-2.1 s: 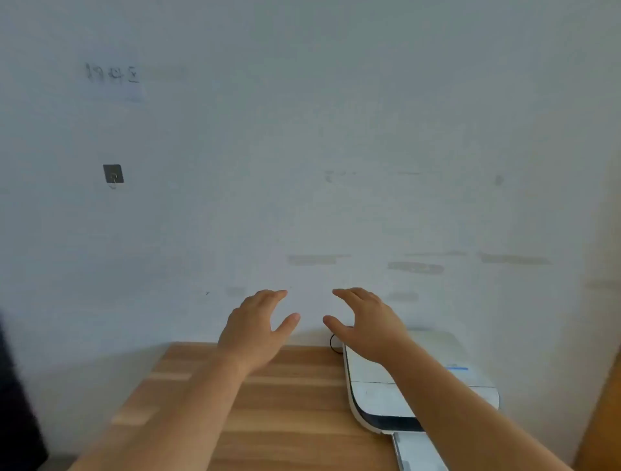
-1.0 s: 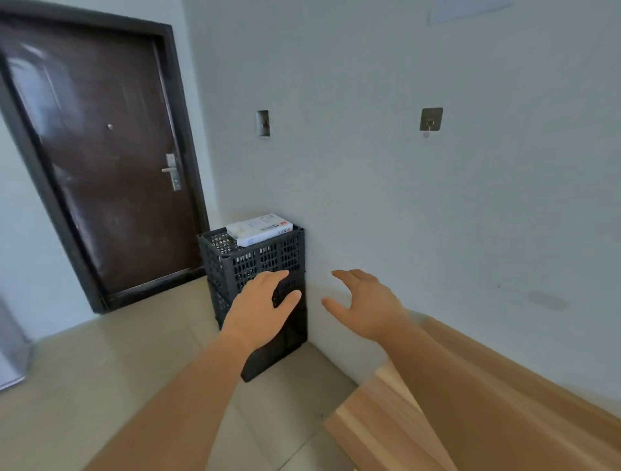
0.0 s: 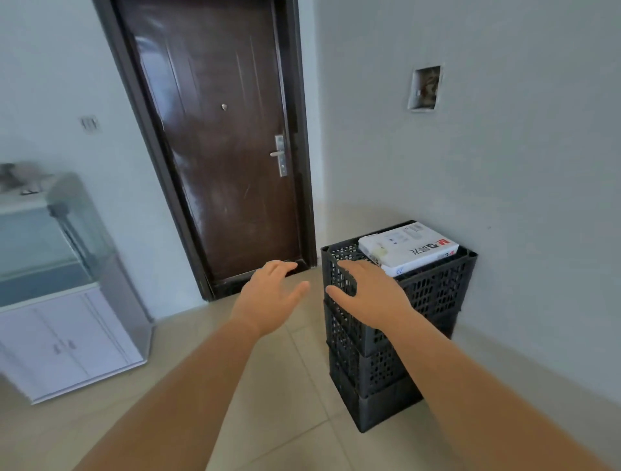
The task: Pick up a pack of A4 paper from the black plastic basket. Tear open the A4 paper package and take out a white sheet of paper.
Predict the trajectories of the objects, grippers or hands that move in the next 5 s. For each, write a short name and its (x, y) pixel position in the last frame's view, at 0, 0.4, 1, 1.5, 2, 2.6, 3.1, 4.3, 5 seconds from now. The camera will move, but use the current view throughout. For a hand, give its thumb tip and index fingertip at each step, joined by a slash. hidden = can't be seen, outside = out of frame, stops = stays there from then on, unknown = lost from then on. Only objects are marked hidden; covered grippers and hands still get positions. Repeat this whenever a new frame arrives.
left hand: (306, 282)/(297, 265) (278, 238)/(275, 231) (331, 220)/(335, 213) (366, 224)/(373, 220) (374, 233)/(382, 233) (372, 238)/(379, 237) (367, 234)/(375, 232) (360, 259)/(375, 247) (366, 235)/(369, 240)
right hand: (328, 284)/(338, 257) (290, 243)/(300, 228) (344, 226)/(359, 220) (371, 230)/(388, 227) (373, 240)/(389, 242) (389, 253)/(388, 259) (366, 251)/(368, 256) (383, 273)/(402, 262) (378, 265)/(397, 260)

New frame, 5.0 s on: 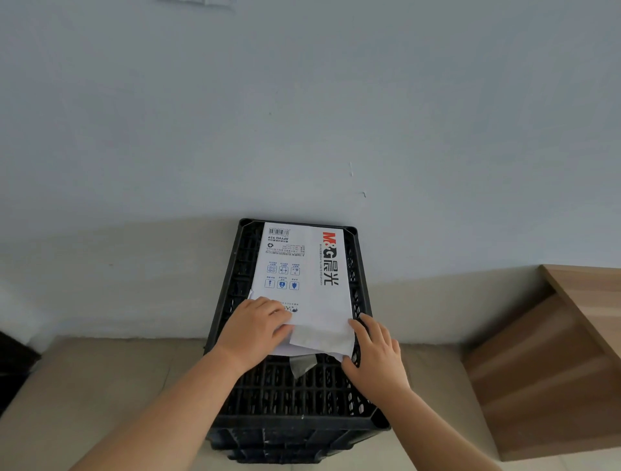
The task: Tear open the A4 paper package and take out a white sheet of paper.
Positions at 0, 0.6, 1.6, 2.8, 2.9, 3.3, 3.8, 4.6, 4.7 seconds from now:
white sheet of paper: hidden (297, 337) (296, 328) (298, 335) (298, 335) (299, 336) (301, 334) (302, 346) (305, 347)
left hand: (288, 325)/(287, 323) (291, 311)/(289, 296) (279, 332)/(281, 320) (272, 327)/(272, 329) (265, 329)/(269, 331) (263, 328)/(271, 327) (271, 324)/(274, 326) (253, 374)/(272, 351) (250, 379)/(271, 352)
right hand: (343, 353)/(351, 318) (342, 340)/(346, 316) (331, 314)/(340, 292) (325, 323)/(339, 293) (325, 323)/(340, 293) (325, 325)/(338, 295) (326, 323)/(339, 293) (327, 343)/(334, 307) (331, 344)/(337, 309)

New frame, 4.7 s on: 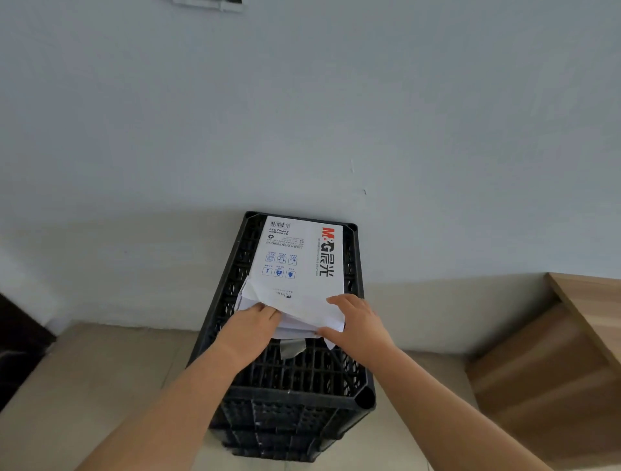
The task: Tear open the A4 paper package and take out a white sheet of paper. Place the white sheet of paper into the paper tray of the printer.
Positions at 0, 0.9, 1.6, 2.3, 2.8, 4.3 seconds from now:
white sheet of paper: (294, 326) (291, 340) (288, 358) (273, 385) (278, 433) outside
left hand: (242, 354)/(263, 330) (247, 368)/(261, 359) (242, 342)/(240, 333) (227, 388)/(228, 360) (208, 470)/(206, 429) outside
right hand: (319, 324)/(328, 294) (339, 322)/(350, 312) (337, 375)/(333, 363) (324, 408)/(322, 387) (335, 465)/(337, 433) outside

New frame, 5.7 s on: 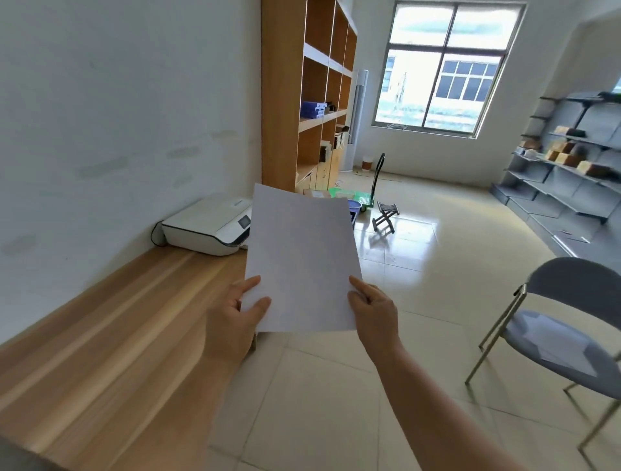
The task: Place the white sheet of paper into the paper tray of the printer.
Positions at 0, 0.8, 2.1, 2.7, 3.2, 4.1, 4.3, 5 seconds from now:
white sheet of paper: (302, 261) (319, 191) (268, 191) (283, 205) (292, 226) (288, 233) (284, 233) (273, 233)
left hand: (267, 300)/(260, 278) (309, 205)/(300, 197) (274, 197)/(265, 197) (285, 210)/(278, 210) (298, 234)/(291, 234) (295, 244)/(288, 244) (291, 244)/(284, 245) (273, 241)/(266, 242)
right hand: (353, 294)/(349, 277) (344, 203)/(342, 197) (280, 189)/(275, 188) (291, 198)/(286, 200) (304, 220)/(298, 222) (303, 228)/(297, 230) (300, 228)/(294, 230) (283, 226)/(278, 227)

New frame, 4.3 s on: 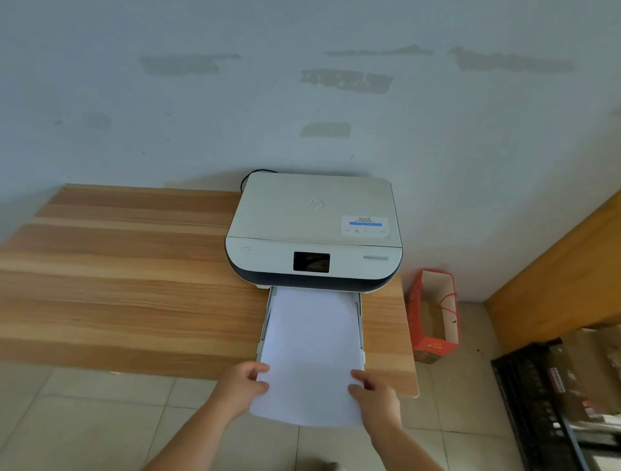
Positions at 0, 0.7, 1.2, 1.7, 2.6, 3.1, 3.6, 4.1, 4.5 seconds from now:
white sheet of paper: (310, 354) (308, 324) stops
left hand: (267, 387)/(268, 368) (272, 338)/(274, 325) (275, 331)/(277, 319) (278, 342)/(285, 318) (281, 363)/(299, 331) (280, 360)/(299, 327) (281, 361)/(300, 326) (280, 363)/(298, 328) (284, 348)/(294, 317)
right hand: (355, 389)/(351, 374) (352, 340)/(350, 328) (352, 333)/(352, 322) (342, 342)/(342, 327) (335, 371)/(324, 336) (338, 372)/(327, 331) (338, 372)/(326, 329) (336, 373)/(325, 332) (368, 310)/(369, 307)

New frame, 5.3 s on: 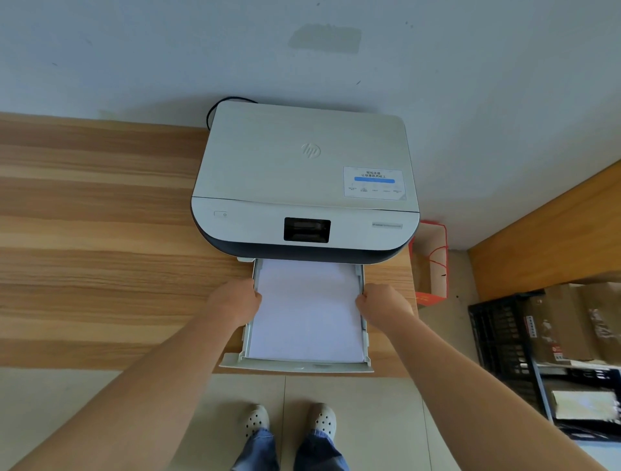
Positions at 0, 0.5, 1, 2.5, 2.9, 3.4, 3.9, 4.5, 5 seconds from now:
printer paper tray: (307, 316) (306, 315) (306, 315) (307, 317) (307, 301) (307, 289) (312, 274) (310, 268) (309, 263)
left hand: (254, 289)/(250, 300) (255, 288)/(253, 297) (266, 292)/(255, 291) (280, 376)/(280, 340) (280, 343)/(278, 301) (281, 311)/(280, 264) (284, 281)/(285, 234) (281, 272)/(284, 232) (256, 266)/(285, 230)
right hand: (369, 297)/(366, 306) (367, 294)/(365, 303) (358, 296)/(364, 299) (329, 366)/(327, 328) (330, 336)/(328, 293) (334, 313)/(332, 261) (336, 287)/(336, 234) (333, 277)/(336, 229) (342, 267)/(336, 230)

